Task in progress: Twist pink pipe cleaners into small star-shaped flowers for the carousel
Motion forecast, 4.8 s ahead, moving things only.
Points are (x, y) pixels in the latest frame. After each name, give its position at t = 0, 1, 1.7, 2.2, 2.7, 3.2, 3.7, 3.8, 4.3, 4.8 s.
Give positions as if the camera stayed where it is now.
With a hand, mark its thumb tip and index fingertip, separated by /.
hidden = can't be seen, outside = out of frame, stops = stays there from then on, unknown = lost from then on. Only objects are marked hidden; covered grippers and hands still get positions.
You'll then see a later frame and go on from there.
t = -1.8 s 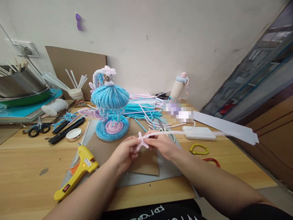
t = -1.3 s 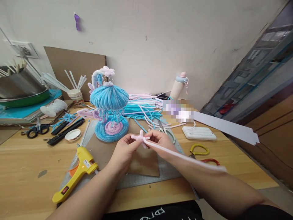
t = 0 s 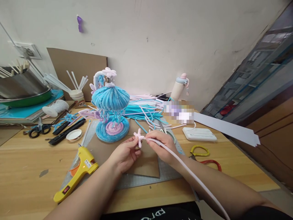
pink pipe cleaner star flower: (139, 137) (140, 139) (141, 137) (143, 141) (144, 142) (145, 141) (145, 143) (145, 142) (144, 139) (144, 138)
left hand: (141, 138)/(141, 138) (143, 139)/(140, 139) (142, 137)/(133, 131) (147, 141)/(145, 139) (144, 143)/(148, 140) (146, 144)/(144, 139) (148, 146)/(145, 142) (148, 144)/(144, 141) (146, 141)/(146, 139) (143, 138)/(142, 139)
right hand: (149, 141)/(146, 141) (146, 145)/(141, 145) (145, 144)/(142, 145) (146, 138)/(146, 138) (148, 136)/(146, 135) (155, 131)/(153, 132) (149, 146)/(148, 143) (148, 144)/(149, 143) (145, 141)/(145, 139) (144, 140)/(143, 140)

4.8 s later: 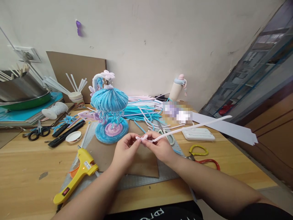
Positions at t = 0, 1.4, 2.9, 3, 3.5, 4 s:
pink pipe cleaner star flower: (143, 139) (147, 149) (150, 148) (151, 148) (143, 138) (144, 142)
left hand: (142, 139)/(141, 139) (149, 146)/(144, 147) (148, 147)/(148, 140) (148, 147)/(150, 143) (142, 139)/(141, 141) (144, 141)/(142, 144)
right hand: (143, 141)/(142, 141) (148, 151)/(147, 149) (149, 145)/(146, 146) (149, 146)/(145, 146) (145, 142)/(143, 142) (145, 142)/(146, 145)

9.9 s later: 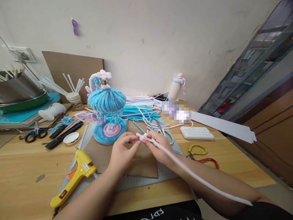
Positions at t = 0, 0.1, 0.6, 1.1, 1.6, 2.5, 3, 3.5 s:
left hand: (140, 141)/(141, 139) (140, 142)/(141, 139) (141, 141)/(141, 143) (140, 139)/(141, 142) (142, 141)/(142, 145) (143, 141)/(144, 142) (139, 139)/(139, 141) (141, 141)/(143, 139)
right hand: (144, 141)/(146, 142) (143, 141)/(145, 141) (143, 143)/(141, 144) (142, 142)/(143, 144) (142, 143)/(144, 146) (141, 142)/(146, 144) (143, 137)/(142, 145) (144, 135)/(144, 142)

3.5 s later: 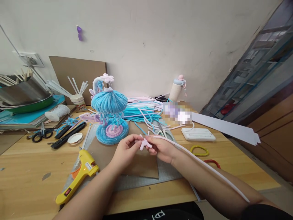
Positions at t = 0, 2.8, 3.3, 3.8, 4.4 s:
pink pipe cleaner star flower: (145, 144) (142, 142) (138, 140) (142, 140) (143, 142)
left hand: (142, 142)/(144, 140) (140, 140)/(141, 140) (138, 140)/(141, 138) (141, 141)/(143, 141) (144, 142)/(142, 146)

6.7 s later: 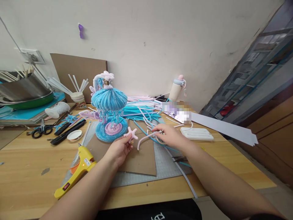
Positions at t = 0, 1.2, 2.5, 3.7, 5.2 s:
pink pipe cleaner star flower: (131, 134) (145, 145) (141, 137) (144, 144) (144, 141)
pink pipe cleaner length: (157, 132) (155, 131) (153, 141) (151, 137) (152, 135)
left hand: (131, 134)/(134, 133) (141, 146)/(145, 144) (141, 138)/(144, 137) (144, 143)/(149, 142) (145, 141)/(144, 141)
right hand: (154, 132)/(151, 131) (154, 132)/(152, 132) (148, 141)/(145, 139) (147, 142)/(147, 146) (145, 139)/(148, 143)

